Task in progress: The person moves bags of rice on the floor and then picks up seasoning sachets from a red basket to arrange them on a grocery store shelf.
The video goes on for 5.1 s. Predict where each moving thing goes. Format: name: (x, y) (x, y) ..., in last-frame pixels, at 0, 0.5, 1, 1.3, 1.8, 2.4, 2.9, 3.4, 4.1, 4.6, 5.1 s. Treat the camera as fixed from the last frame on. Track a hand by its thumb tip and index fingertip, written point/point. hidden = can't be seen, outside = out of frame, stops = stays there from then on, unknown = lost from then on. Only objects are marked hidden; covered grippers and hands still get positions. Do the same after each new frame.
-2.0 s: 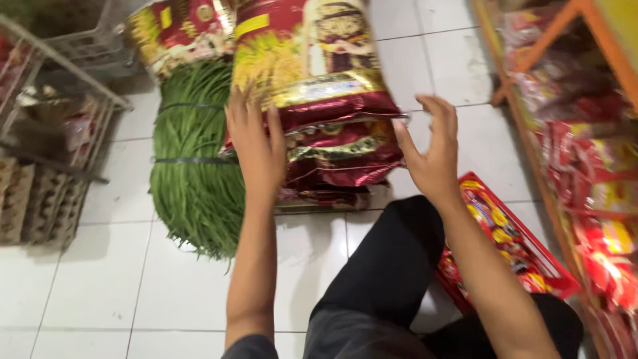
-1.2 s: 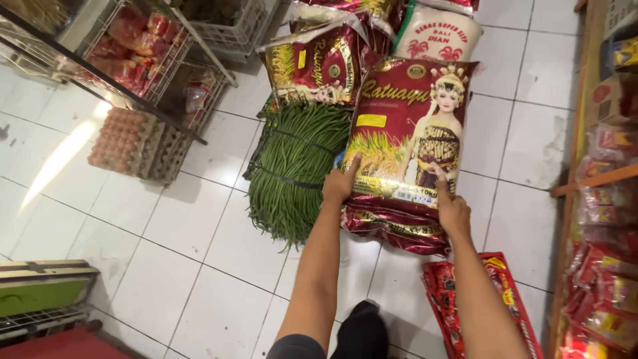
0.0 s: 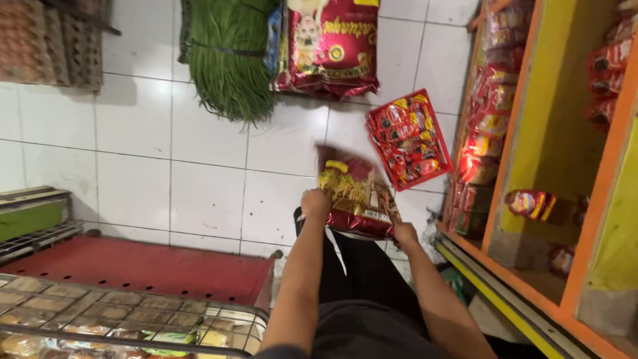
maroon Ratuayu rice bag: (357, 191) (345, 223) (343, 164) (342, 149) (339, 148) (331, 167) stops
red plastic basket of sachets: (409, 140) (409, 140) (409, 140) (409, 140) (409, 140) (409, 140) (409, 140) (399, 150) (387, 157) (393, 175) (394, 178)
left hand: (327, 196)/(319, 197) (316, 221)/(314, 226) (315, 171)/(310, 180) (314, 170)/(308, 173) (320, 175)/(319, 173) (412, 166)/(410, 164) (417, 140)/(419, 130) (424, 142)/(435, 129) (411, 167)/(427, 161) (407, 146)/(420, 136) (416, 131)/(404, 130)
right hand: (387, 211)/(387, 236) (373, 216)/(379, 236) (376, 166)/(378, 183) (367, 172)/(367, 178) (380, 184)/(382, 179) (435, 174)/(438, 170) (442, 174)/(455, 180) (418, 186)/(439, 190) (407, 199)/(415, 209) (410, 223)/(416, 231) (409, 216)/(414, 227)

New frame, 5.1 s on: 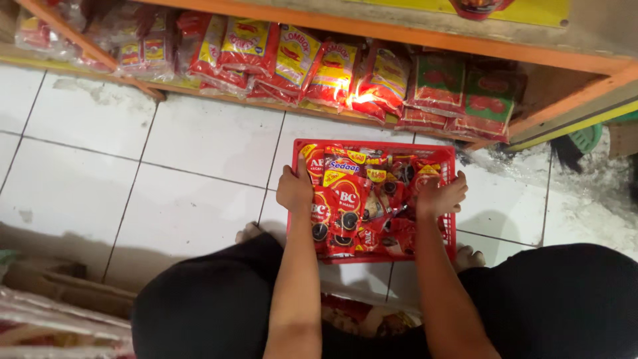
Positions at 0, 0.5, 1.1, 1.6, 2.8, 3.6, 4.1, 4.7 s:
left hand: (301, 157)/(295, 176) (312, 149)/(301, 162) (331, 163)/(320, 145) (350, 176)/(351, 164) (386, 192)/(389, 170) stops
right hand: (436, 180)/(459, 175) (441, 182)/(462, 183) (440, 189)/(464, 185) (377, 181)/(387, 176) (393, 166)/(425, 158) (393, 164)/(408, 168) (393, 173)/(407, 160) (397, 169)/(413, 159)

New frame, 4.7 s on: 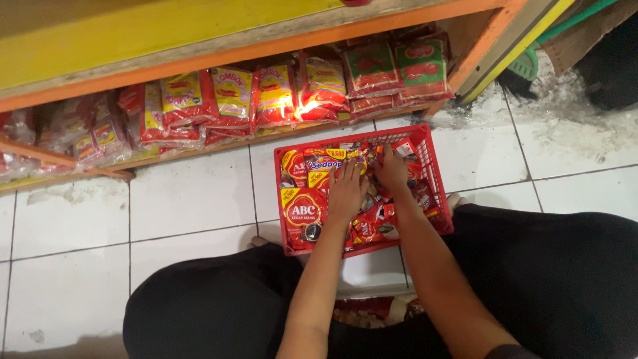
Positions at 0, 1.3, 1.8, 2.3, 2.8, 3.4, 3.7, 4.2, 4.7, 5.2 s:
red Sedaap sachet: hidden (341, 126) outside outside outside outside outside outside outside outside
left hand: (366, 178)/(359, 163) (329, 130)/(320, 122) outside outside outside outside outside outside outside outside
right hand: (372, 159)/(383, 145) (363, 124)/(364, 110) outside outside outside outside outside outside outside outside

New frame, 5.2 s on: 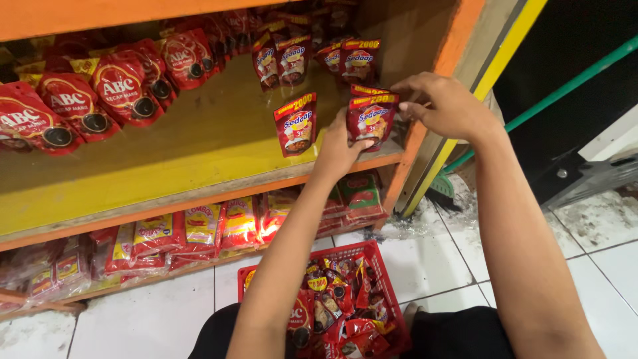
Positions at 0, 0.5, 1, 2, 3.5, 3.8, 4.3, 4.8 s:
pair of Sedaap sachets: (371, 117) (386, 103) (388, 103) (380, 105) (386, 79) (387, 79) (390, 81) hidden
red Sedaap sachet: (296, 126) (296, 126) (296, 126) (322, 105) (391, 118) (393, 119) (397, 125) (397, 125)
left hand: (370, 142)/(353, 110) (384, 128)/(362, 98) (385, 131)/(365, 87) (316, 109)/(315, 109) (372, 114)/(373, 106) (374, 115)/(374, 106) (367, 118)/(362, 100) (338, 181)/(339, 184)
right hand: (404, 105)/(397, 87) (395, 96)/(391, 80) (400, 96)/(397, 79) (393, 85)/(385, 70) (399, 100)/(402, 91) (400, 99)/(403, 90) (403, 100)/(410, 75) (356, 200)/(366, 200)

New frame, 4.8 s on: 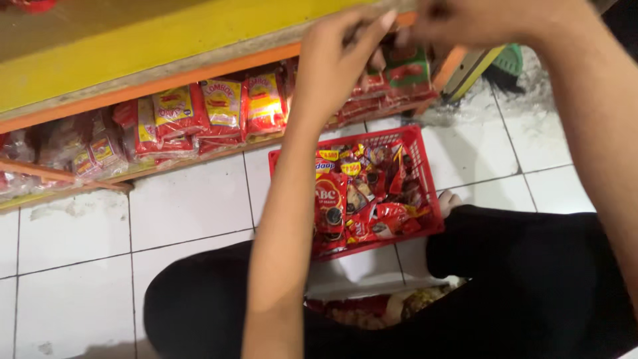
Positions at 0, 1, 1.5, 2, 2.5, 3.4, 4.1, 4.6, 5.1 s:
red Sedaap sachet: hidden hidden hidden hidden hidden (330, 145) (345, 31) outside outside
red Sedaap sachet: hidden (352, 148) (338, 140) (337, 134) (338, 135) (363, 162) (398, 56) outside outside
left hand: (391, 27)/(389, 36) (364, 166)/(345, 132) (340, 135)/(342, 131) (328, 130)/(333, 128) (324, 133)/(329, 135) (342, 142)/(348, 140) (367, 34)/(360, 39) outside outside
right hand: (408, 67)/(420, 68) (353, 146)/(363, 152) (351, 147)/(354, 140) (354, 142)/(352, 142) (376, 143)/(374, 140) (364, 146)/(365, 131) (407, 32)/outside (450, 2)/(436, 13) outside/(455, 4)

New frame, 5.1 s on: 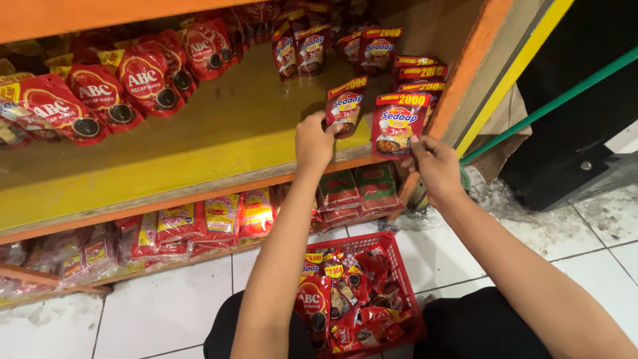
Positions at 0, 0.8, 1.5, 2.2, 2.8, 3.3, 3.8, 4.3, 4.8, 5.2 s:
red Sedaap sachet: (345, 108) (384, 78) (387, 73) (397, 66) (397, 66) (397, 66) (397, 66) hidden hidden hidden
red Sedaap sachet: (399, 125) (389, 133) (404, 133) (389, 118) (355, 103) (362, 79) (373, 77) hidden hidden hidden
left hand: (340, 124)/(329, 116) (362, 108)/(365, 97) (374, 115)/(374, 105) (350, 105)/(354, 91) (340, 99)/(339, 102) (348, 101)/(344, 95) (361, 96)/(352, 80) (384, 161)/(375, 152) (342, 256)/(340, 247) (340, 258)/(339, 249)
right hand: (412, 139)/(403, 145) (411, 138)/(403, 141) (424, 137)/(416, 140) (404, 132)/(396, 137) (372, 140)/(382, 115) (362, 125)/(366, 101) (373, 127)/(374, 101) (388, 203)/(378, 193) (372, 266)/(381, 249) (354, 266)/(360, 259)

